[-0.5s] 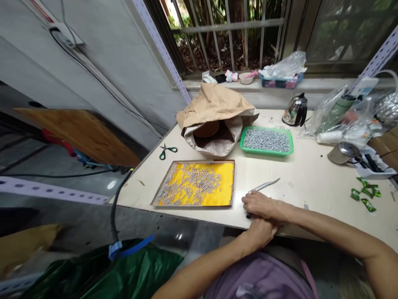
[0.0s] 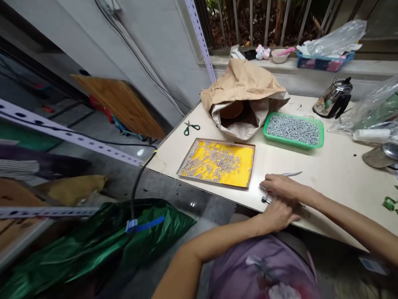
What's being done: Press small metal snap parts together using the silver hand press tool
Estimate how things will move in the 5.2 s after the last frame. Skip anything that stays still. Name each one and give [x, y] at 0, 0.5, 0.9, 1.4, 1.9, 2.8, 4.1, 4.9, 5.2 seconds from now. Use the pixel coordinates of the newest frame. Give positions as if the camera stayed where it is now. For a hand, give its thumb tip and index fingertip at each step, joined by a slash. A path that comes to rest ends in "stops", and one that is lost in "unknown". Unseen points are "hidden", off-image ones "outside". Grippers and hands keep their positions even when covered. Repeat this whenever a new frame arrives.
silver hand press tool: [274, 184] [275, 184] [277, 190] [277, 190] [275, 189] [278, 192] [287, 191] [276, 190] [273, 193]
left hand: [301, 218]/[299, 200] [294, 210]/[302, 206] [251, 169]/[253, 170] [246, 168]/[248, 172] [262, 181]/[262, 182] [268, 198]/[265, 201] [288, 197]/[292, 183] [303, 221]/[304, 203] [307, 225]/[304, 205]
right hand: [267, 204]/[261, 195] [264, 192]/[263, 195] [301, 123]/[296, 123] [292, 192]/[286, 188] [295, 197]/[292, 202] [297, 197]/[293, 200] [294, 196]/[293, 186] [297, 180]/[298, 181] [280, 186]/[279, 188]

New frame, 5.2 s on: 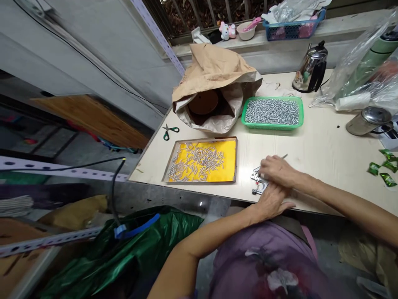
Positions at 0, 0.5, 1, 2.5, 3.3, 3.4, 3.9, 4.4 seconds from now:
silver hand press tool: [259, 180] [260, 181] [264, 179] [266, 180] [279, 180] [280, 180] [278, 180] [261, 180]
left hand: [295, 205]/[292, 186] [223, 166]/[224, 169] [218, 167]/[221, 169] [256, 188]/[255, 191] [276, 188]/[281, 169] [277, 189]/[280, 173] [277, 187]/[278, 177] [294, 213]/[293, 192]
right hand: [265, 173]/[265, 175] [253, 168]/[251, 171] [273, 116]/[270, 114] [276, 186]/[274, 159] [284, 190]/[281, 174] [285, 189]/[282, 176] [284, 185]/[282, 178] [274, 164]/[273, 165]

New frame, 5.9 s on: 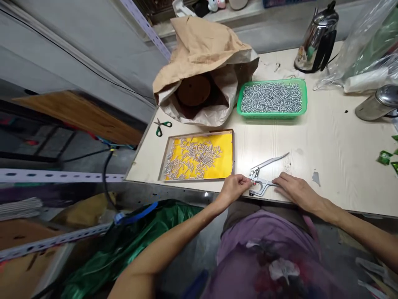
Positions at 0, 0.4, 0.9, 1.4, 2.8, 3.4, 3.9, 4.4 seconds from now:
silver hand press tool: [262, 179] [261, 179] [260, 178] [261, 179] [279, 165] [266, 169] [270, 171] [271, 170]
left hand: [252, 181]/[250, 185] [253, 185]/[250, 190] [255, 188]/[251, 192] [255, 188]/[250, 193] [279, 172]/[282, 162] [302, 201]/[301, 183] [218, 156]/[218, 159] [219, 156]/[221, 159]
right hand: [276, 185]/[273, 186] [278, 184]/[276, 188] [274, 187]/[272, 174] [273, 185]/[271, 162] [290, 169]/[288, 161] [273, 163]/[272, 164] [254, 168]/[257, 173] [272, 92]/[270, 86]

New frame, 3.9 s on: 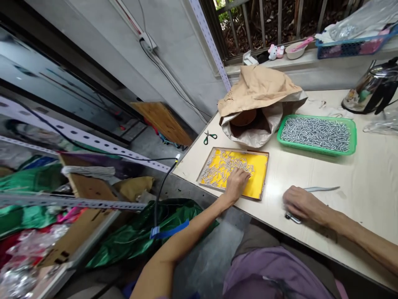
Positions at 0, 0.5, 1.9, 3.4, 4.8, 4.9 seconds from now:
silver hand press tool: [300, 205] [301, 205] [301, 206] [317, 209] [300, 201] [306, 202]
left hand: [251, 175]/[250, 177] [250, 175]/[251, 178] [294, 213]/[286, 214] [318, 214]/[317, 207] [272, 196]/[276, 193] [258, 176]/[259, 176]
right hand: [286, 198]/[288, 203] [318, 130]/[316, 124] [323, 221]/[319, 221] [325, 212]/[324, 209] [281, 194]/[282, 198] [289, 178]/[286, 181]

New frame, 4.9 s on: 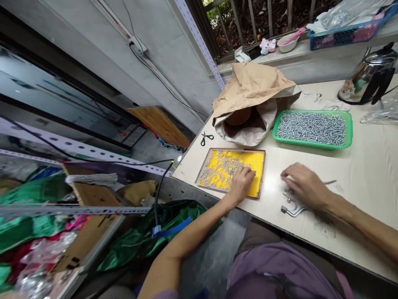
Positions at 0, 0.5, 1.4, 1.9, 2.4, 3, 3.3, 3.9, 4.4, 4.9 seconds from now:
silver hand press tool: [297, 202] [297, 202] [297, 202] [297, 202] [300, 201] [301, 203] [300, 204] [301, 204] [315, 206] [314, 213]
small metal snap part: hidden hidden [266, 180] [260, 188] [287, 200] [287, 205] [287, 207] [286, 206] hidden hidden
left hand: [255, 175]/[257, 175] [248, 169]/[250, 173] [269, 177]/[261, 178] [263, 190]/[258, 190] [290, 201]/[284, 205] [288, 208]/[283, 212] [289, 208]/[283, 211] [286, 206]/[281, 208] [310, 213]/[318, 194] [319, 217]/[310, 215]
right hand: [284, 176]/[282, 179] [319, 148]/[312, 145] [270, 180]/[266, 181] [265, 180]/[259, 175] [321, 215]/[313, 207] [320, 218]/[315, 213] [312, 216]/[311, 182] [314, 209]/[307, 190] [320, 217]/[318, 195] [318, 213]/[321, 218]

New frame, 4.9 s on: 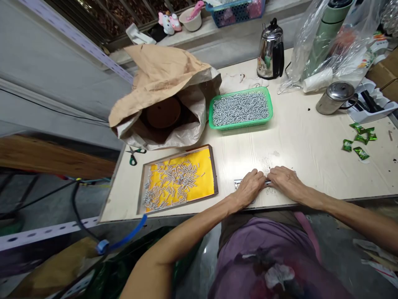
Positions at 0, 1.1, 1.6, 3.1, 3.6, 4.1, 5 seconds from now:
silver hand press tool: [262, 182] [248, 179] [241, 193] [249, 187] stops
left hand: [268, 183]/[262, 184] [249, 220]/[252, 215] [203, 174]/[205, 176] [244, 193]/[241, 199] [242, 197]/[238, 203] [244, 201]/[242, 207] [244, 195]/[241, 198]
right hand: [266, 181]/[270, 182] [243, 196]/[246, 196] [226, 168]/[227, 172] [270, 187]/[262, 190] [272, 187]/[262, 190] [270, 189]/[262, 191] [264, 186]/[260, 176]

